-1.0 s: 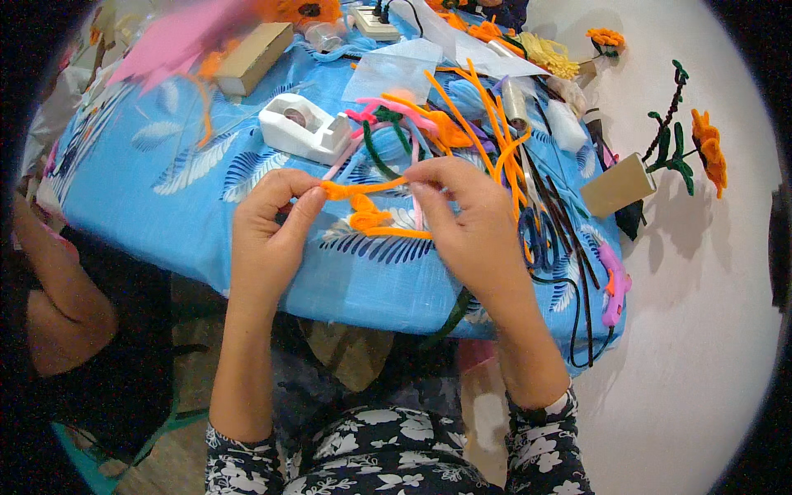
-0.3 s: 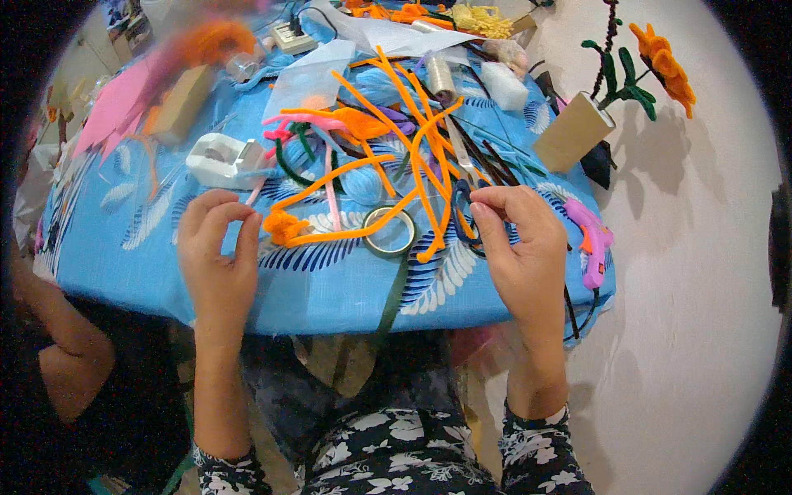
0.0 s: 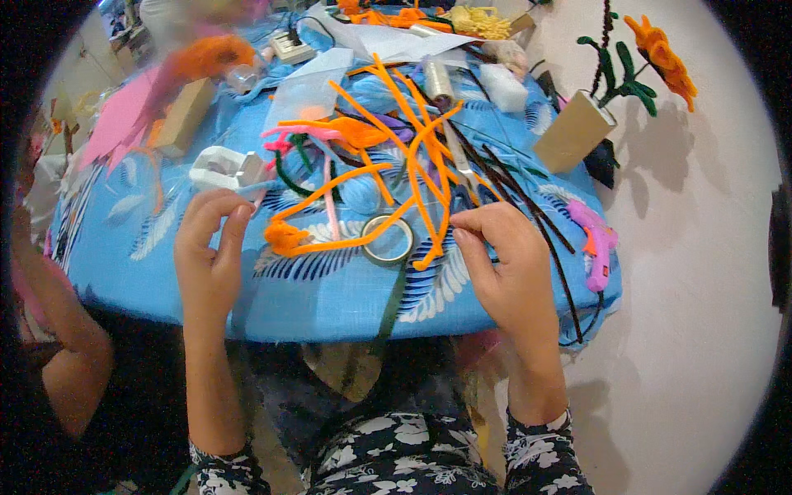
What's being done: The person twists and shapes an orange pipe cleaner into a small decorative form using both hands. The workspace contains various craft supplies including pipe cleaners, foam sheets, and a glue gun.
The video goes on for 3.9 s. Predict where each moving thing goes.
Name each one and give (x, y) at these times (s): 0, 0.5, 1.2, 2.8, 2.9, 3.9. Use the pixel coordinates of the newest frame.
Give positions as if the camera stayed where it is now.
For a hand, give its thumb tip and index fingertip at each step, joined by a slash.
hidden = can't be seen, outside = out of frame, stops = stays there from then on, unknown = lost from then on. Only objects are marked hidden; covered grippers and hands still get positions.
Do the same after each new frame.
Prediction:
orange pipe cleaner petal: (356, 132) (356, 132) (356, 132) (382, 137) (382, 138) (375, 135)
left hand: (243, 211)/(241, 210) (193, 214)/(206, 217) (311, 205)/(309, 193) (348, 112)/(369, 105) (351, 110)/(370, 105) (370, 120)/(375, 118)
right hand: (463, 234)/(465, 224) (445, 238)/(450, 230) (434, 240)/(442, 231) (433, 103)/(428, 90) (431, 104)/(429, 89) (391, 123)/(393, 122)

